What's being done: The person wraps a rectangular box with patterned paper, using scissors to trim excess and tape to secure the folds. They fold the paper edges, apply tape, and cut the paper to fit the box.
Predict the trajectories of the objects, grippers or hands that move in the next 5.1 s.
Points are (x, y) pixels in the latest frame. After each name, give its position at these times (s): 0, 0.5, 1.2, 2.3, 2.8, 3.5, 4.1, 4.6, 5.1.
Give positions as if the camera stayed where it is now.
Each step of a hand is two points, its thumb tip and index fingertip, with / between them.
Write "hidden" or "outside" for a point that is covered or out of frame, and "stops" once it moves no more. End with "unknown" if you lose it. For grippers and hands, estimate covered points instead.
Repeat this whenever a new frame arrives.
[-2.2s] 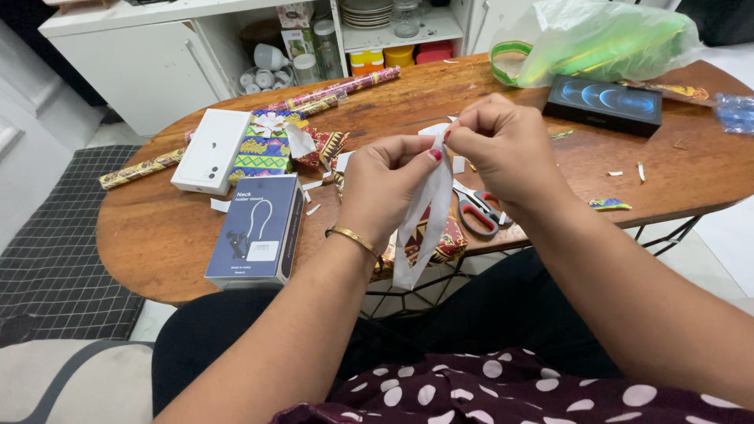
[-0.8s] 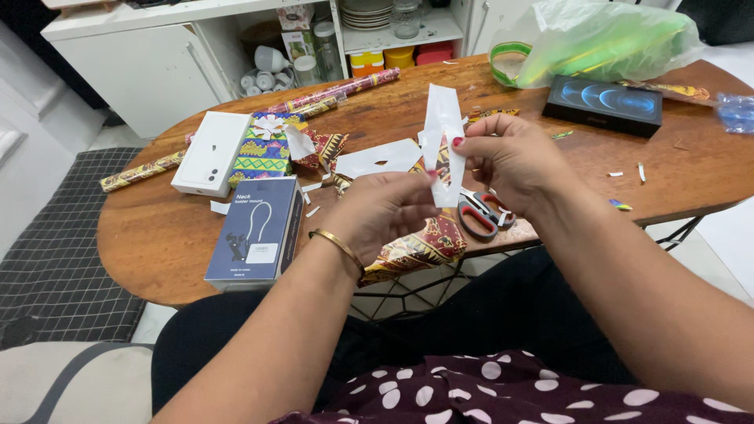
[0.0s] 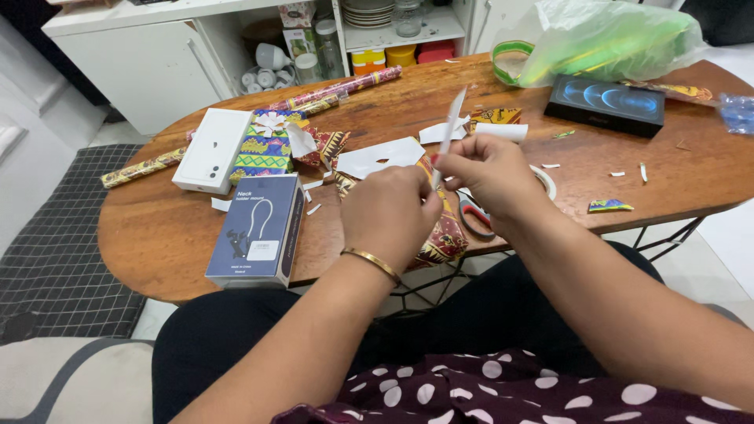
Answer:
white tie-shaped paper strip: (449, 137) (409, 215) (410, 224) (433, 228) (424, 231) (415, 224) (416, 223) (416, 224) (426, 225)
left hand: (436, 193)/(423, 196) (379, 173)/(381, 182) (385, 184)/(382, 185) (398, 192)/(387, 187) (393, 177)/(387, 178) (393, 180)/(388, 181) (392, 180)/(387, 182) (382, 187)/(386, 191) (374, 184)/(384, 183)
right hand: (440, 159)/(447, 159) (429, 224)/(428, 213) (404, 184)/(409, 174) (430, 188)/(434, 179) (416, 191)/(418, 188) (409, 190)/(411, 186) (407, 191)/(409, 187) (408, 191)/(413, 185) (410, 191)/(420, 176)

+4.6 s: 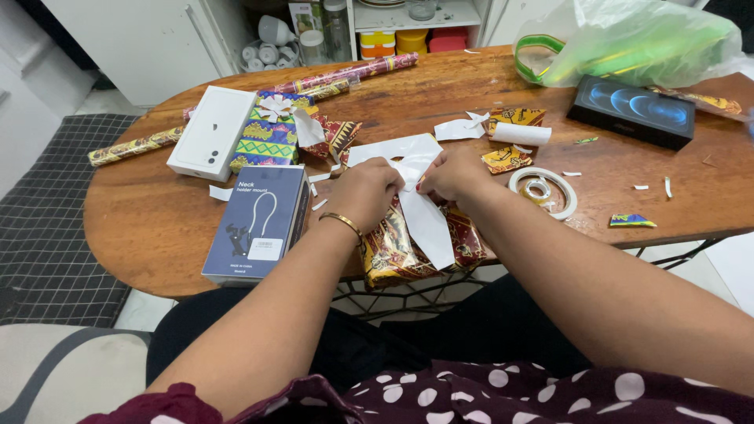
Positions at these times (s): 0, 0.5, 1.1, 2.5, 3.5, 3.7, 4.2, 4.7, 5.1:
left hand: (394, 185)/(398, 189) (386, 181)/(396, 180) (389, 179)/(398, 164) (390, 190)/(403, 176) (402, 201)/(408, 184) (406, 207)/(411, 187) (410, 234)/(398, 191) (414, 239)/(404, 192) (415, 244)/(403, 189)
right hand: (420, 189)/(425, 184) (423, 191)/(434, 176) (418, 184)/(433, 174) (417, 187)/(430, 177) (427, 205)/(442, 193) (428, 207)/(443, 195) (425, 207)/(444, 195) (427, 209)/(442, 198) (433, 226)/(454, 214)

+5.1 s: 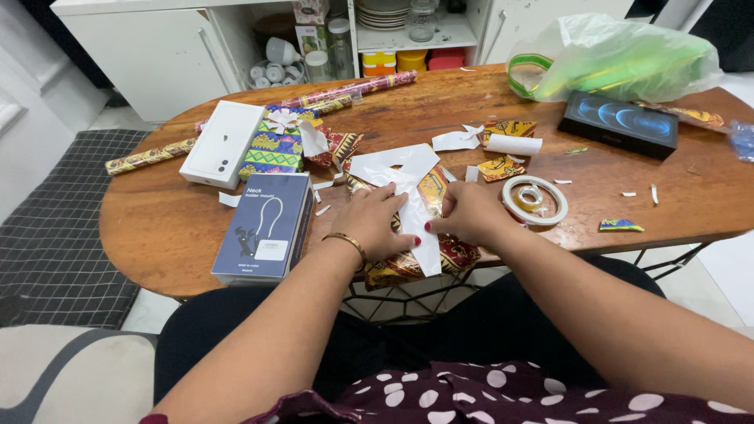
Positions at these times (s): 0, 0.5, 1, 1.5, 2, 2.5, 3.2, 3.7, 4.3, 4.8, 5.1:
white tie-shaped paper strip: (418, 230) (418, 232) (421, 233) (417, 222) (413, 216) (413, 210) (413, 210) (418, 230) stops
left hand: (414, 246)/(403, 195) (416, 288)/(399, 197) (416, 285)/(411, 234) (421, 259)/(417, 254) (416, 250)/(412, 245) (426, 255)/(414, 245) (413, 242)/(409, 236) (404, 252)/(408, 238) (416, 262)/(408, 251) (404, 255)/(405, 218) (404, 255)/(405, 220)
right hand: (431, 230)/(451, 218) (432, 258)/(442, 228) (439, 287)/(436, 232) (435, 260)/(443, 251) (431, 253)/(436, 250) (433, 238)/(435, 233) (429, 240)/(435, 234) (449, 268)/(439, 252) (437, 266)/(434, 261) (433, 274)/(436, 267) (431, 276)/(435, 274)

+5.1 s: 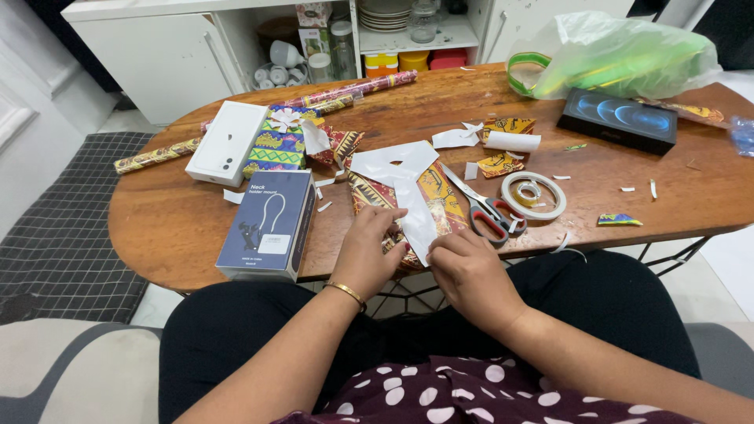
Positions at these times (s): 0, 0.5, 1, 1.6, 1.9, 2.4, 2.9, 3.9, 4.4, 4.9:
white tie-shaped paper strip: (416, 221) (416, 220) (418, 221) (416, 216) (421, 218) (423, 198) stops
box wrapped in red and gold paper: (405, 206) (405, 206) (405, 206) (405, 206) (405, 206) (410, 195) (408, 201) (407, 173) (417, 202) (417, 202)
curled piece of wrapping paper: (512, 141) (512, 141) (512, 141) (512, 141) (512, 141) (512, 141) (512, 141) (496, 137) (434, 128) (431, 171)
left hand: (405, 247)/(405, 213) (402, 248)/(404, 218) (406, 240)/(407, 227) (417, 240)/(407, 202) (409, 209)/(409, 180) (384, 206)/(373, 170) (364, 222)/(327, 213) (362, 188)/(353, 170) (367, 121)/(366, 125) (403, 176)/(389, 182)
right hand: (431, 268)/(435, 265) (430, 266)/(432, 260) (442, 249)/(438, 242) (440, 239)/(433, 235) (430, 220)/(420, 210) (451, 243)/(437, 237) (462, 240)/(449, 201) (510, 143)/(501, 122) (459, 119)/(429, 112) (465, 162)/(469, 151)

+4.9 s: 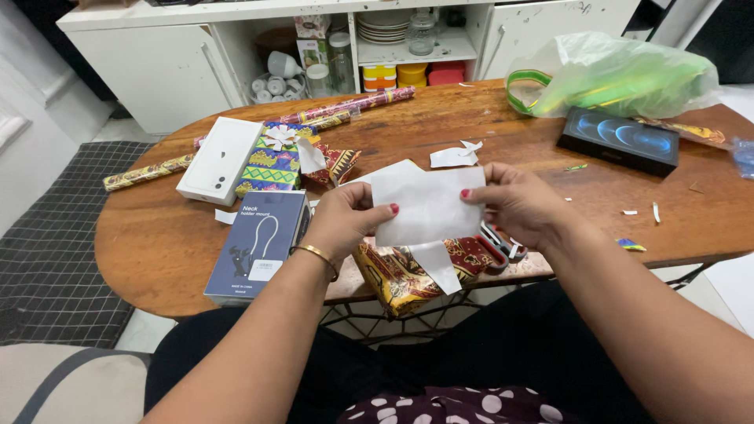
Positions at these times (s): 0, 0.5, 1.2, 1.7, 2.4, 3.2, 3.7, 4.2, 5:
curled piece of wrapping paper: (428, 206) (417, 234) (406, 220) (371, 217) (381, 208) (415, 225) (415, 211) (408, 203) (378, 183)
scissors with grey and red handles: (492, 240) (492, 240) (492, 240) (492, 240) (489, 227) (477, 225) (489, 199) (483, 215) (491, 238)
left hand: (399, 208)/(384, 214) (380, 251)/(382, 245) (376, 228)/(367, 232) (368, 226)/(357, 245) (364, 233)/(353, 189) (403, 205)/(407, 201) (400, 225)/(395, 231) (390, 208)/(395, 213) (393, 199)/(392, 205)
right hand: (462, 194)/(467, 183) (465, 241)/(464, 233) (453, 220)/(457, 220) (541, 242)/(543, 235) (500, 237)/(504, 205) (447, 229)/(459, 187) (459, 203)/(463, 173) (449, 214)/(460, 184) (443, 216)/(455, 199)

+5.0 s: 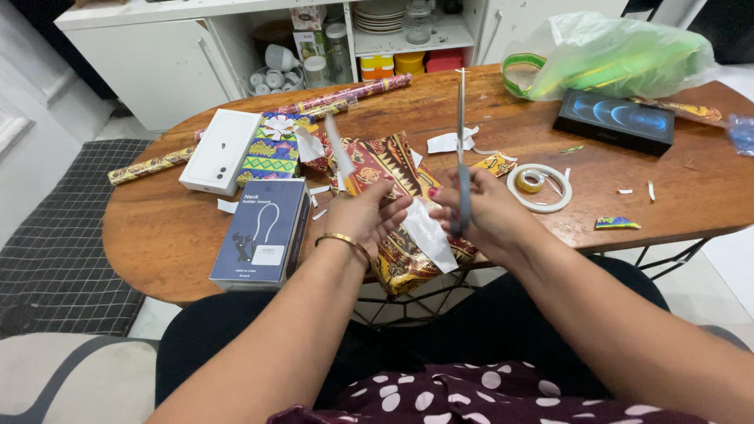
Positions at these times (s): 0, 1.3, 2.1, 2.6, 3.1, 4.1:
curled piece of wrapping paper: (372, 163) (380, 153) (386, 155) (394, 155) (372, 147) (380, 145)
scissors with grey and red handles: (462, 171) (446, 230) (453, 225) (461, 217) (460, 228) (449, 235)
left hand: (389, 179)/(388, 185) (393, 174)/(396, 179) (398, 177)/(402, 182) (405, 182)/(408, 186) (389, 171)/(390, 173) (397, 175)/(394, 181)
right hand: (438, 193)/(450, 176) (431, 238)/(423, 249) (432, 239)/(425, 249) (434, 231)/(428, 243) (440, 242)/(430, 249) (426, 244)/(425, 258)

